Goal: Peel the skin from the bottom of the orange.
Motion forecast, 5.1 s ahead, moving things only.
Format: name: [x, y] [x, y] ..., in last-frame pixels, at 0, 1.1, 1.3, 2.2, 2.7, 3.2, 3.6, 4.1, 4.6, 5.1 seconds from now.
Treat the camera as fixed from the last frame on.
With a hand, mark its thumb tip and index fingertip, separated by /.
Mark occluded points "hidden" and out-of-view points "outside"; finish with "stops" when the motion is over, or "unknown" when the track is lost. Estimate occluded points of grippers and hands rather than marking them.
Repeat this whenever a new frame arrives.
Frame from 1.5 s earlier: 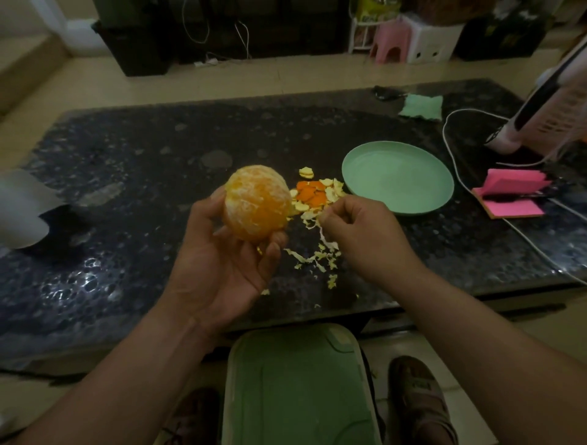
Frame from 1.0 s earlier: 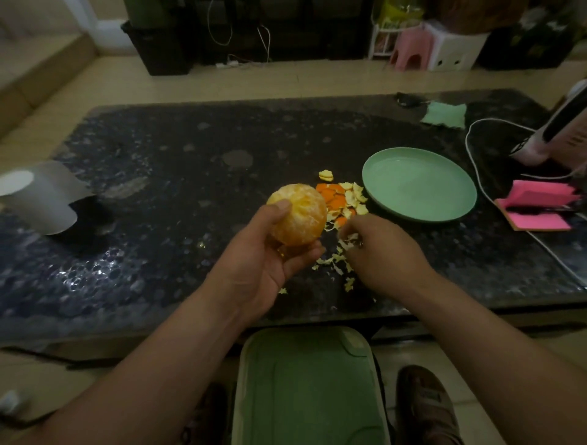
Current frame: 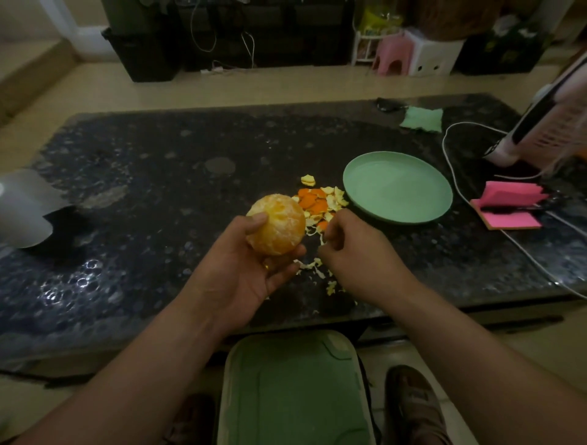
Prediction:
peeled orange: [276, 225] [282, 218] [279, 218] [276, 218] [274, 218] [273, 218] [276, 219] [269, 210] [275, 214] [283, 214]
left hand: [266, 218]/[285, 218] [277, 213]/[293, 211] [271, 210]/[294, 212] [270, 213]/[295, 208] [269, 211]/[290, 208] [271, 211]/[289, 207] [278, 216]/[295, 211] [256, 199]/[291, 204] [268, 205]/[289, 204] [277, 213]/[298, 207]
right hand: [322, 245]/[327, 241] [315, 222]/[309, 218] [313, 225]/[313, 223] [317, 220]/[316, 223] [305, 228]/[307, 223] [309, 226]/[310, 226] [314, 226]/[317, 229] [308, 226]/[310, 227] [311, 222]/[314, 224] [318, 226]/[326, 233]

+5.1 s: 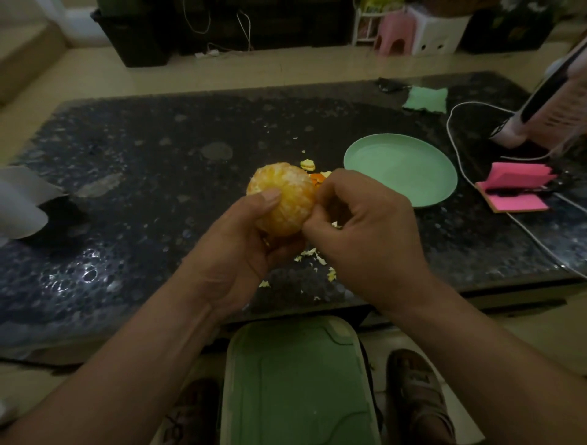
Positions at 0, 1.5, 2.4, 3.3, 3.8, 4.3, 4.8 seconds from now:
peeled orange: [282, 198] [264, 198] [273, 205] [276, 201] [272, 197] [258, 190] [260, 199]
left hand: [275, 196]/[297, 191] [246, 182]/[294, 200] [258, 184]/[292, 196] [256, 183]/[295, 192] [250, 179]/[298, 194] [235, 175]/[293, 192] [239, 180]/[291, 197]
right hand: [318, 209]/[326, 217] [324, 214]/[328, 220] [306, 209]/[309, 212] [315, 204]/[314, 209] [315, 199]/[315, 208] [329, 192]/[327, 202] [318, 193]/[311, 207]

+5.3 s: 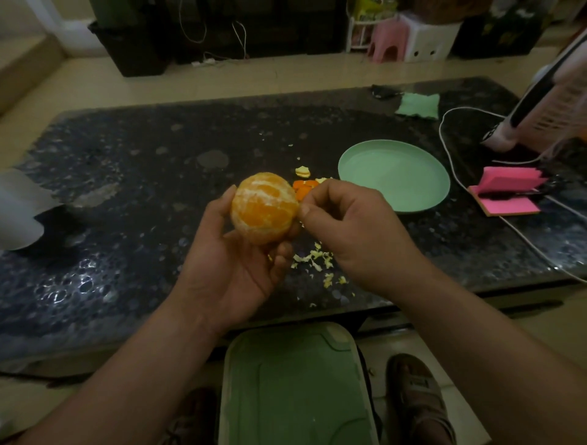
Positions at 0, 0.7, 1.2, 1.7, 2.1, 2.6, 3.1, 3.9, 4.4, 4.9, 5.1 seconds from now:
peeled orange: [265, 207] [262, 211] [269, 214] [271, 215] [271, 213] [267, 213] [276, 222] [261, 218] [271, 214] [277, 218] [276, 218]
left hand: [243, 189]/[298, 209] [239, 191]/[290, 213] [251, 194]/[280, 197] [257, 198]/[287, 200] [251, 191]/[291, 203] [250, 193]/[281, 197] [264, 198]/[288, 204] [246, 195]/[290, 228] [264, 199]/[284, 205] [265, 200]/[299, 211] [263, 200]/[297, 210]
right hand: [305, 211]/[306, 223] [318, 217]/[321, 220] [303, 221]/[306, 219] [308, 218]/[313, 221] [312, 216]/[316, 219] [305, 219]/[308, 220] [313, 223]/[321, 228] [326, 214]/[325, 224] [307, 221]/[310, 204] [321, 196]/[321, 204] [318, 208]/[319, 217]

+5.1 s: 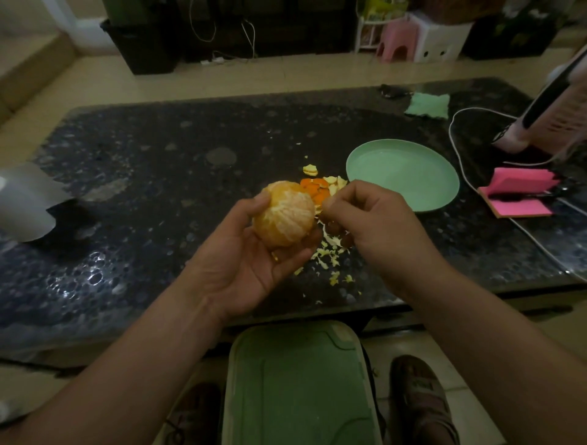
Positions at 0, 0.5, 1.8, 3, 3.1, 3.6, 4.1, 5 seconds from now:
peeled orange: [284, 214] [287, 210] [265, 201] [294, 194] [283, 202] [263, 216] [265, 221] [264, 208]
left hand: [272, 195]/[305, 206] [285, 203]/[295, 194] [243, 184]/[297, 203] [262, 183]/[287, 168] [258, 180]/[297, 182] [252, 192]/[268, 196] [263, 200]/[277, 194] [258, 192]/[265, 181]
right hand: [327, 205]/[327, 214] [316, 205]/[325, 212] [339, 199]/[353, 224] [331, 198]/[318, 188] [320, 207]/[312, 189] [292, 226]/[289, 210] [297, 227]/[295, 222] [299, 221]/[298, 235]

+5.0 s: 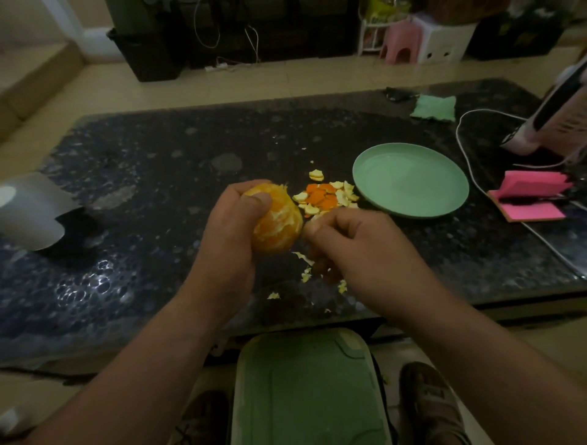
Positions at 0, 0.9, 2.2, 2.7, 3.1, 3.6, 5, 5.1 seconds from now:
peeled orange: [271, 217] [291, 206] [291, 216] [291, 219] [293, 222] [288, 220] [289, 215] [291, 215]
left hand: [266, 202]/[272, 189] [298, 209]/[285, 188] [312, 224]/[288, 195] [316, 233]/[289, 200] [316, 231]/[291, 205] [306, 225]/[286, 200] [308, 231]/[281, 191] [311, 235]/[283, 192]
right hand: [307, 231]/[306, 245] [321, 208]/[328, 202] [330, 212]/[325, 202] [327, 217]/[332, 219] [333, 221]/[335, 224] [326, 218]/[324, 215] [315, 216]/[323, 222] [317, 220]/[323, 223]

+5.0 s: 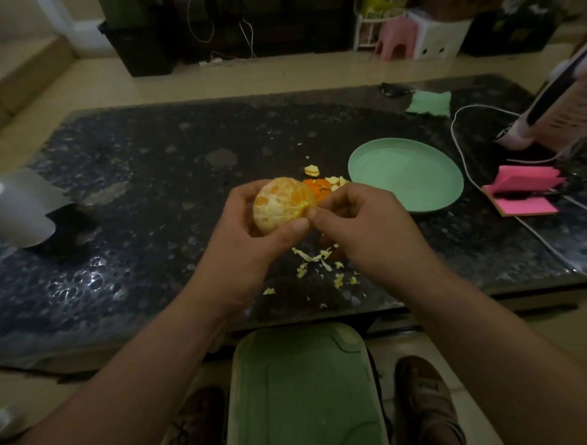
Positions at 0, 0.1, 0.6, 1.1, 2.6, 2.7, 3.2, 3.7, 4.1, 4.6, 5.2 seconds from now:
peeled orange: [284, 209] [286, 208] [294, 208] [285, 205] [286, 221] [286, 227] [292, 234] [286, 228] [294, 231] [295, 224] [283, 219]
left hand: [303, 224]/[276, 185] [306, 229]/[278, 186] [313, 232]/[282, 182] [307, 223]/[277, 181] [290, 207]/[287, 202] [297, 208]/[292, 209] [302, 223]/[300, 211] [297, 219]/[294, 207] [294, 214]/[303, 213] [287, 208]/[300, 209] [269, 195]/[285, 200]
right hand: [310, 210]/[319, 216] [312, 214]/[318, 217] [330, 220]/[328, 219] [313, 212]/[321, 210] [315, 217]/[316, 204] [313, 226]/[318, 216] [319, 233]/[330, 233] [312, 231]/[318, 224] [317, 229]/[329, 230] [319, 228]/[331, 229] [324, 206]/[324, 193]

